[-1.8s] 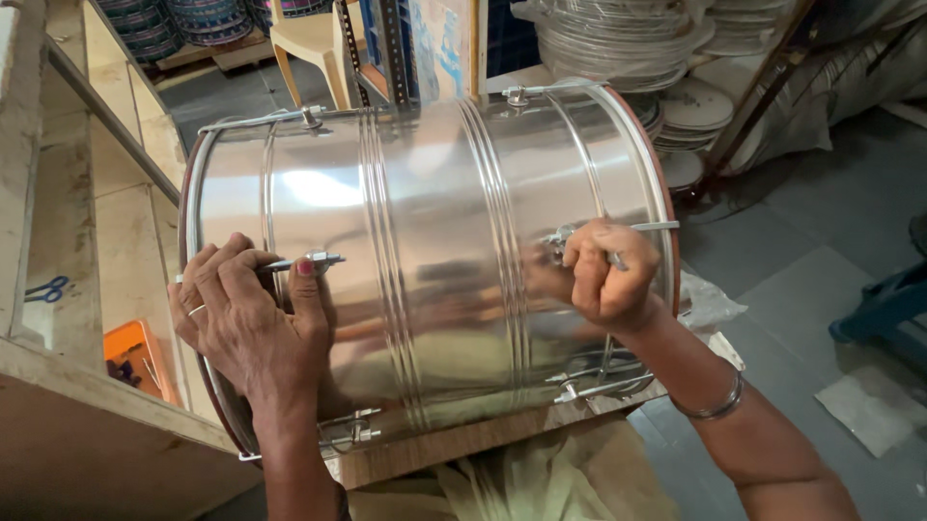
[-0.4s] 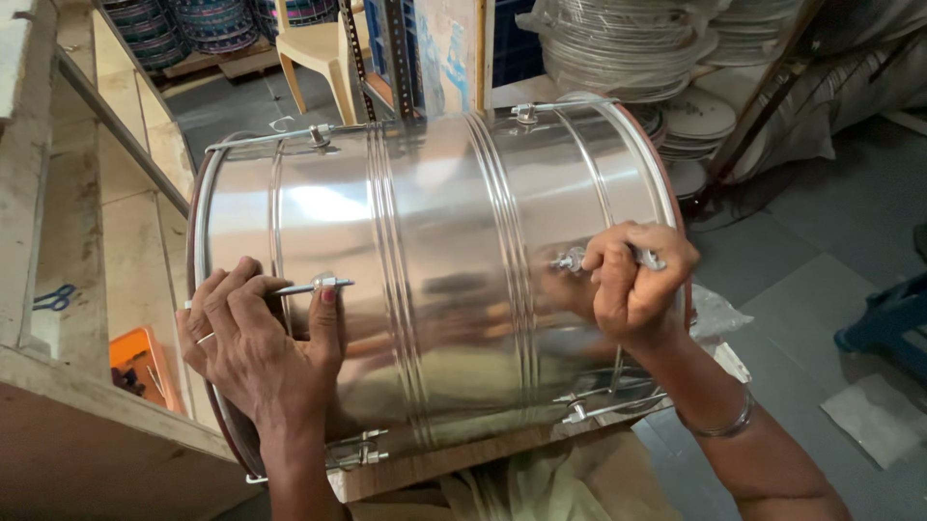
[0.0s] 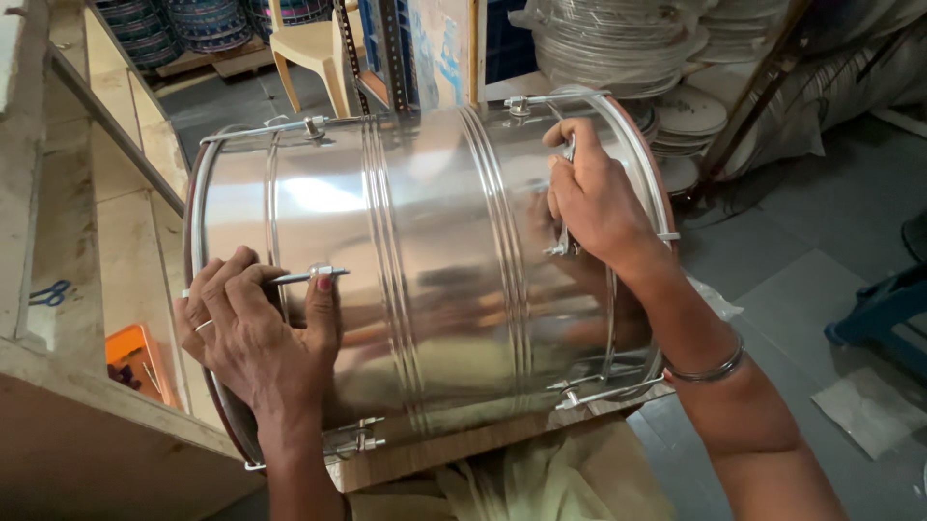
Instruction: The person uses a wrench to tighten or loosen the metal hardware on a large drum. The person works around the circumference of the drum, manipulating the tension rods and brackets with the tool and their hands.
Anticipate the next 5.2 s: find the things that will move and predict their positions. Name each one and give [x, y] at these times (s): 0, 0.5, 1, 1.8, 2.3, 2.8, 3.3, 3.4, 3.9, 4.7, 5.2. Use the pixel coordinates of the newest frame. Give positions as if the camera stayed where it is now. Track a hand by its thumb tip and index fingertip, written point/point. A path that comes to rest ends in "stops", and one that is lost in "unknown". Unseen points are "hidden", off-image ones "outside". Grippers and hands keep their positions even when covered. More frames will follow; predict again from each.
open-ended steel wrench: [565, 195] [613, 235] [601, 182] [643, 242] [605, 260] [582, 211] [650, 264] [648, 219] [606, 292] [608, 287] [601, 236]
right hand: [559, 163]/[555, 142] [611, 224]/[621, 212] [604, 139]/[600, 125] [659, 237]/[656, 225] [601, 245]/[609, 235] [585, 181]/[585, 163] [666, 253]/[674, 242] [681, 198]/[691, 192] [585, 302]/[616, 297] [616, 292]/[617, 293] [604, 222]/[613, 198]

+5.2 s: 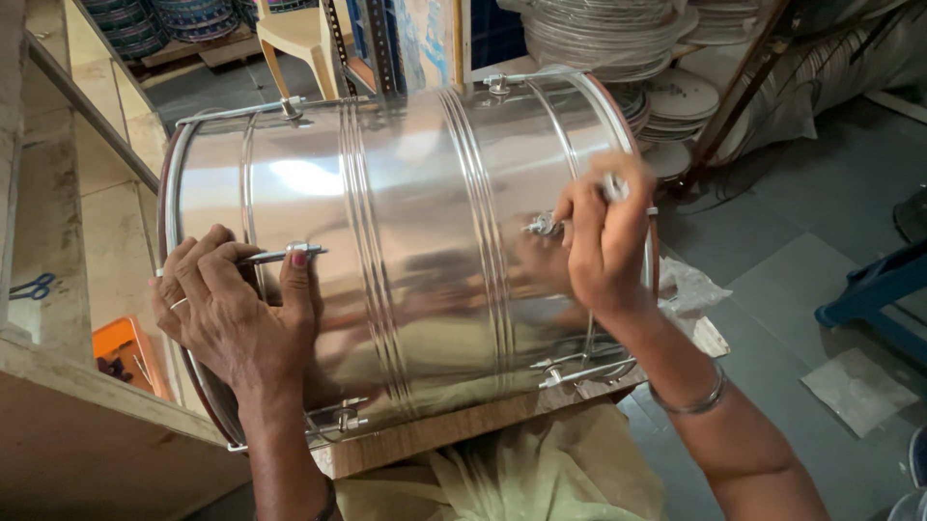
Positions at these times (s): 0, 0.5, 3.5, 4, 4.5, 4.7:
large steel drum: [408, 256] [410, 254] [431, 262] [433, 261] [471, 258] [486, 255]
open-ended steel wrench: [582, 204] [607, 190] hidden hidden hidden hidden
left hand: [303, 248]/[254, 267] [299, 251]/[254, 263] [245, 342]/[219, 323] [246, 312]/[223, 293] [251, 311]/[232, 294] [259, 321]/[242, 305]
right hand: [585, 191]/[593, 166] [643, 157]/[645, 148] unknown

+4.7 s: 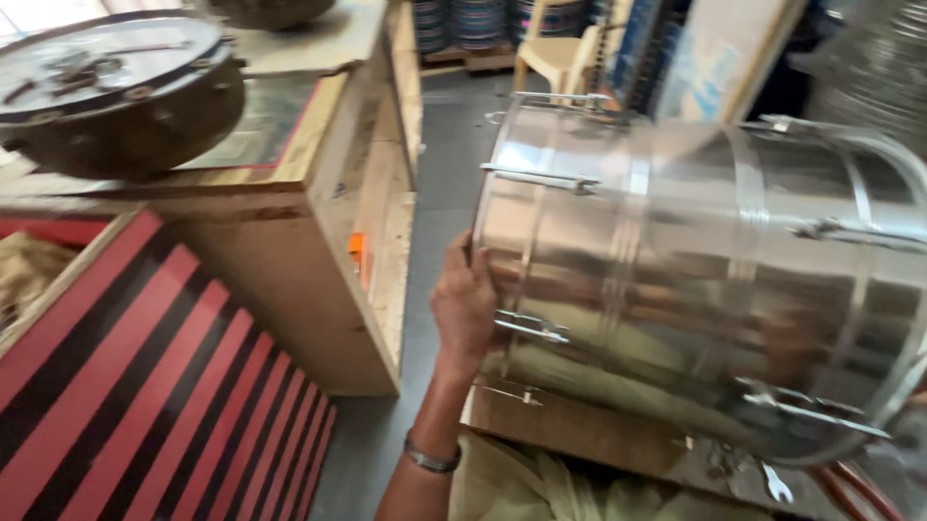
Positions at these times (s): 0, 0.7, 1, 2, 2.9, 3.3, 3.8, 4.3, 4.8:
large steel drum: [692, 272] [668, 268] [677, 273] [672, 257] [671, 268] [675, 261] [680, 266] stops
open-ended steel wrench: hidden [707, 388] [736, 289] hidden [599, 187] [604, 168] [605, 188] [594, 164] [591, 203]
left hand: [485, 250]/[475, 236] [524, 185]/[500, 174] [526, 197]/[500, 186] [526, 198]/[504, 181] [525, 201]/[503, 188] [525, 202]/[505, 187] [522, 205]/[500, 193] stops
right hand: [801, 361]/[777, 353] [694, 393]/[694, 377] [756, 267]/[743, 267] [561, 216]/[570, 205] [589, 178]/[599, 154] [600, 145]/[609, 133] [596, 172]/[604, 159] [589, 126]/[591, 123] [588, 192]/[596, 177]

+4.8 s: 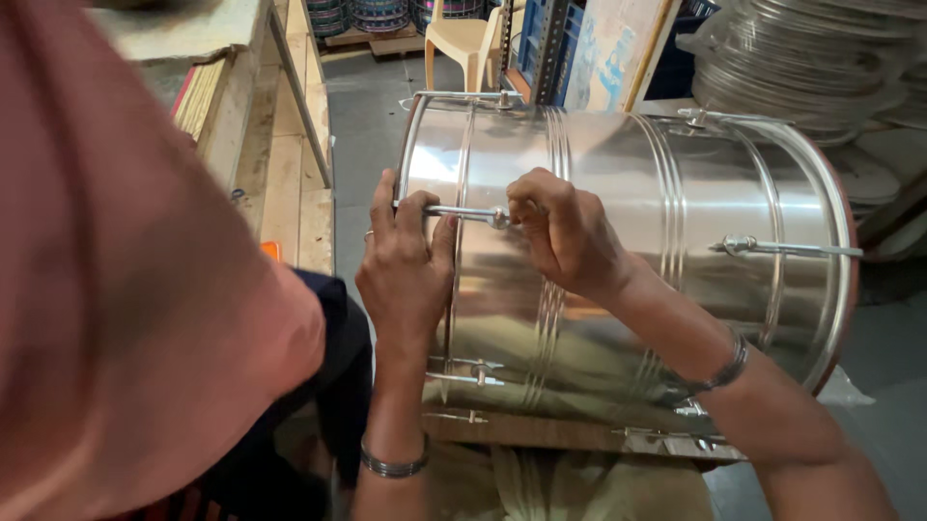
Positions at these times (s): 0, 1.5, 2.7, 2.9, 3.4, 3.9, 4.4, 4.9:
large steel drum: [616, 268] [609, 269] [614, 263] [613, 263] [614, 255] [633, 273] [630, 280] [630, 280]
open-ended steel wrench: [521, 211] [522, 160] [554, 182] [561, 185] [545, 190] [530, 194] [540, 194] [531, 198]
left hand: [451, 219]/[429, 202] [450, 213]/[427, 190] [443, 213]/[426, 193] [443, 213]/[425, 193] [449, 212]/[429, 183] [439, 214]/[425, 186] outside outside
right hand: [518, 200]/[524, 183] [518, 119]/[518, 106] [563, 156]/[563, 146] [559, 163]/[566, 154] [493, 183]/[497, 157] [516, 179]/[524, 163] [534, 179]/[546, 168] [521, 184]/[537, 170]

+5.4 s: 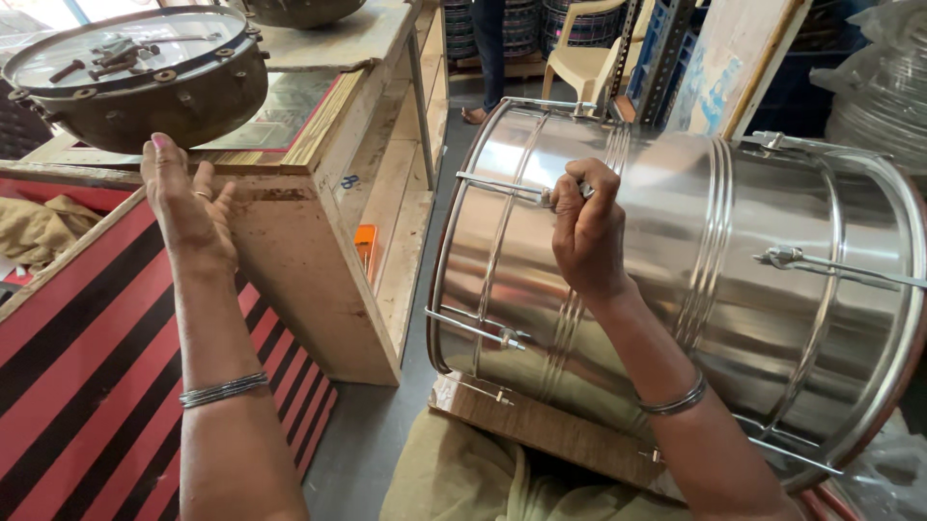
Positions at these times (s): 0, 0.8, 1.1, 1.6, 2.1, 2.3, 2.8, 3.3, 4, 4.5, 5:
large steel drum: [659, 287] [659, 287] [659, 287] [653, 276] [651, 277] [649, 276] [634, 274] [615, 264] [612, 253] [608, 257] [638, 280]
open-ended steel wrench: [572, 194] [568, 193] [571, 191] [582, 197] [588, 214] [621, 230] [832, 276] [859, 293] [782, 214] [782, 270] [825, 230]
left hand: [155, 138]/[147, 142] [177, 137]/[170, 143] [275, 122]/[263, 123] [549, 153]/[532, 121] [547, 163]/[539, 145] [567, 192]/[536, 181] [576, 213]/[515, 204] [556, 214]/[507, 210] [560, 215]/[510, 209] [543, 219]/[497, 212] [565, 213]/[508, 213]
right hand: [564, 183]/[576, 169] [561, 186]/[574, 172] [563, 184]/[575, 171] [570, 194]/[581, 182] [579, 206]/[592, 183] [613, 221]/[623, 194] [880, 252]/[890, 232] [868, 287]/[900, 278] [794, 174]/[794, 159] [759, 263]/[789, 255] [832, 214]/[818, 236]

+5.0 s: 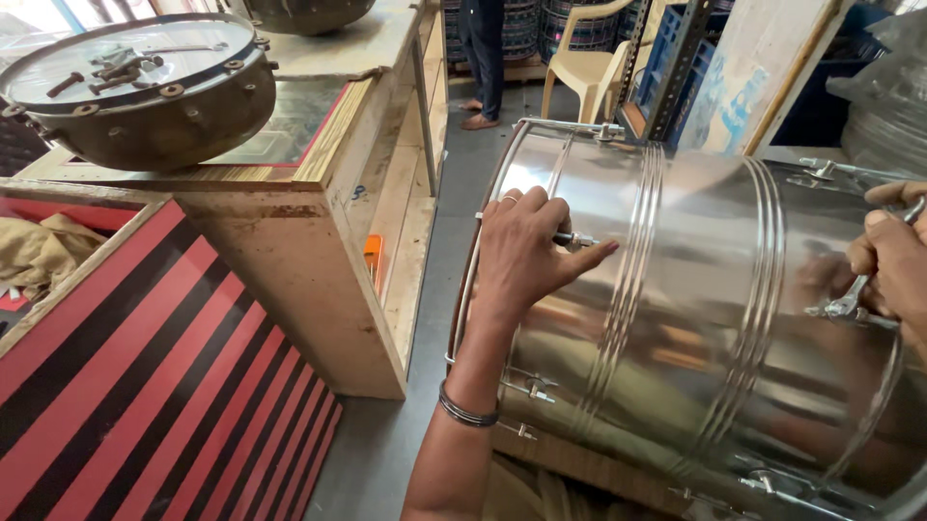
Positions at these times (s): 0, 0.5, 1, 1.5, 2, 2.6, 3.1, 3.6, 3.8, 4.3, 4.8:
large steel drum: [695, 318] [704, 324] [696, 321] [683, 302] [675, 297] [680, 309] [680, 304] [676, 298] [676, 295] [680, 305] [683, 307]
open-ended steel wrench: [879, 258] [871, 316] [921, 284] [898, 354] [861, 257] [867, 284] [845, 345] outside [884, 254] [869, 362] [891, 278]
left hand: [617, 245]/[552, 243] [620, 251]/[558, 246] [608, 252]/[552, 246] [602, 253]/[548, 243] [595, 250]/[542, 242] [596, 261]/[543, 254] [598, 255]/[541, 248] stops
right hand: [887, 241]/[871, 264] [899, 289]/[882, 308] outside [866, 330]/[912, 331] [885, 211]/[888, 196] [883, 251]/[895, 225] [838, 328]/[861, 332] outside [914, 203]/[917, 174] [864, 364]/[895, 355] [907, 252]/[914, 232]

